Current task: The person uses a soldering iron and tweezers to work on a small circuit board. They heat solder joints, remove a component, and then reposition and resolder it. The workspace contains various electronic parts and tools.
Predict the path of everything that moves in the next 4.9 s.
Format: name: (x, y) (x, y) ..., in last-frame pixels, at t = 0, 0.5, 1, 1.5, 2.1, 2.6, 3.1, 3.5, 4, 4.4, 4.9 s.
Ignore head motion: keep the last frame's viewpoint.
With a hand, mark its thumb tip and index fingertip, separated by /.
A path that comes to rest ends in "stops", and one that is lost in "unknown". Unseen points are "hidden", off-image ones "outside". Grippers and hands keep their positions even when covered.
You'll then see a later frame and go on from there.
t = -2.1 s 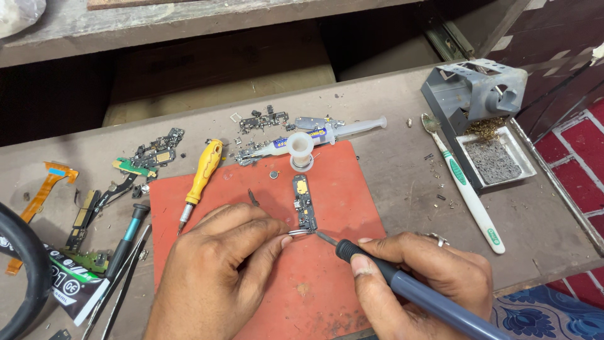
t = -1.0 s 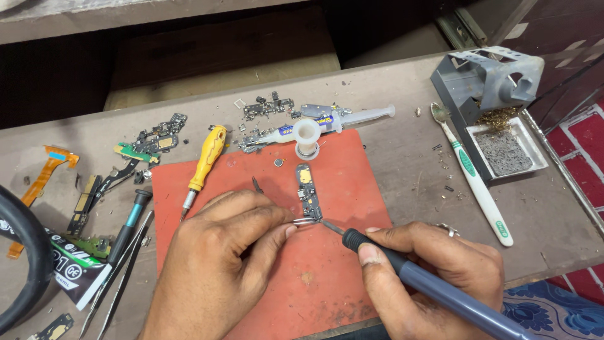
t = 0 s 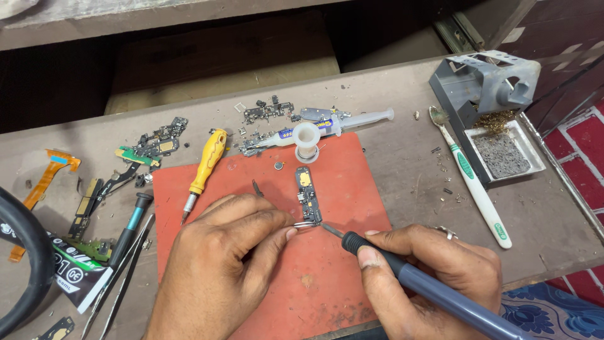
thin metal tweezers: (299, 225) (299, 224) (299, 225) (298, 225) (298, 226) (299, 225) (292, 219) (294, 210) (290, 207) (296, 207) (300, 208)
left hand: (284, 233)/(283, 222) (284, 232)/(282, 222) (283, 232)/(283, 223) (284, 233)/(283, 224) (284, 233)/(282, 225) (283, 233)/(282, 225) (278, 228)/(275, 215) (276, 222)/(279, 208) (274, 216)/(286, 201) (277, 211)/(290, 198) (282, 216)/(305, 195)

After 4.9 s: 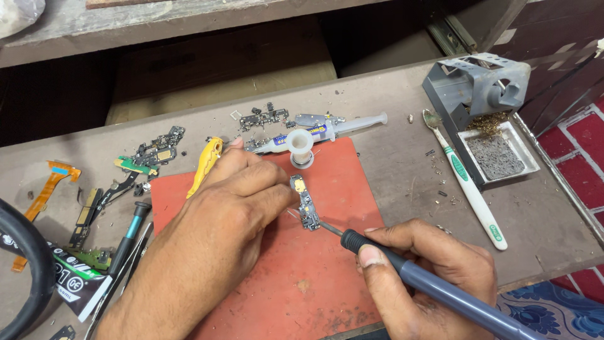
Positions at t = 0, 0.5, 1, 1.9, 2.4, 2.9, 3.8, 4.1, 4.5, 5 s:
blue-grey soldering iron: (414, 275) (415, 274) (417, 272) (416, 271) (414, 270) (414, 242) (401, 254) (395, 259) (392, 263) (390, 262)
thin metal tweezers: (292, 212) (288, 209) (293, 214) (279, 205) (281, 210) stops
small narrow dark circuit board: (305, 202) (296, 206) (296, 212) (287, 211) stops
left hand: (274, 220)/(296, 199) (265, 218)/(281, 202) (270, 231)/(278, 208) (245, 235)/(262, 206) (252, 237)/(266, 213) stops
right hand: (371, 254)/(369, 246) (373, 253)/(370, 245) (373, 251)/(369, 242) (373, 250)/(370, 241) (369, 250)/(370, 237) (358, 236)/(358, 217) (351, 239)/(356, 219) (348, 242)/(353, 221) stops

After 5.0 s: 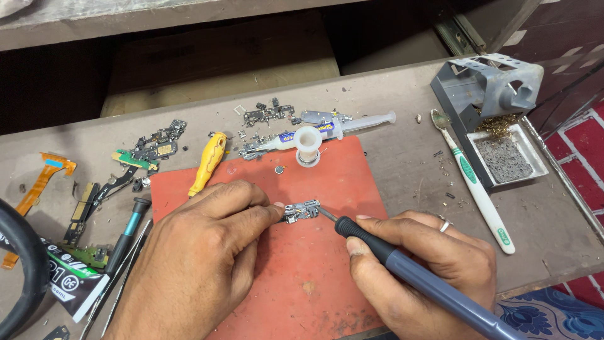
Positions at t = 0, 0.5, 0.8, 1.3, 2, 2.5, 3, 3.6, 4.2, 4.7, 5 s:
blue-grey soldering iron: (402, 266) (403, 267) (404, 269) (404, 269) (405, 270) (406, 268) (406, 269) (407, 271) (410, 272) stops
right hand: (360, 246)/(365, 222) (361, 246)/(366, 225) (363, 248)/(367, 225) (364, 247)/(369, 224) (362, 247)/(367, 227) (363, 246)/(367, 227) (363, 245)/(367, 226) (365, 248)/(367, 227) (362, 248)/(365, 235) stops

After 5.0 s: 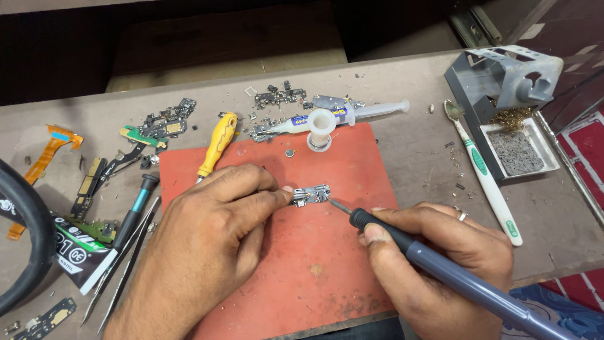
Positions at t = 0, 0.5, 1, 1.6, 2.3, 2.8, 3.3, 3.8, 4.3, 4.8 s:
blue-grey soldering iron: (424, 257) (423, 256) (424, 254) (422, 252) (420, 249) (422, 250) (424, 253) (424, 253) (425, 254) (438, 251)
thin metal tweezers: (298, 194) (297, 193) (297, 194) (298, 193) (298, 193) (298, 193) (298, 193) (298, 194) (296, 195) (286, 200)
left hand: (263, 220)/(280, 200) (262, 220)/(280, 198) (262, 220)/(282, 198) (263, 219)/(281, 197) (263, 220)/(281, 198) (263, 221)/(281, 199) (263, 220)/(283, 197) (262, 221)/(282, 198) (266, 214)/(284, 194) (278, 212)/(281, 190)
right hand: (374, 228)/(377, 219) (372, 228)/(376, 221) (372, 228)/(375, 216) (373, 226)/(375, 214) (371, 224)/(373, 208) (373, 225)/(375, 211) (373, 227)/(377, 219) (375, 228)/(378, 220) (375, 229)/(378, 220) (385, 222)/(383, 206)

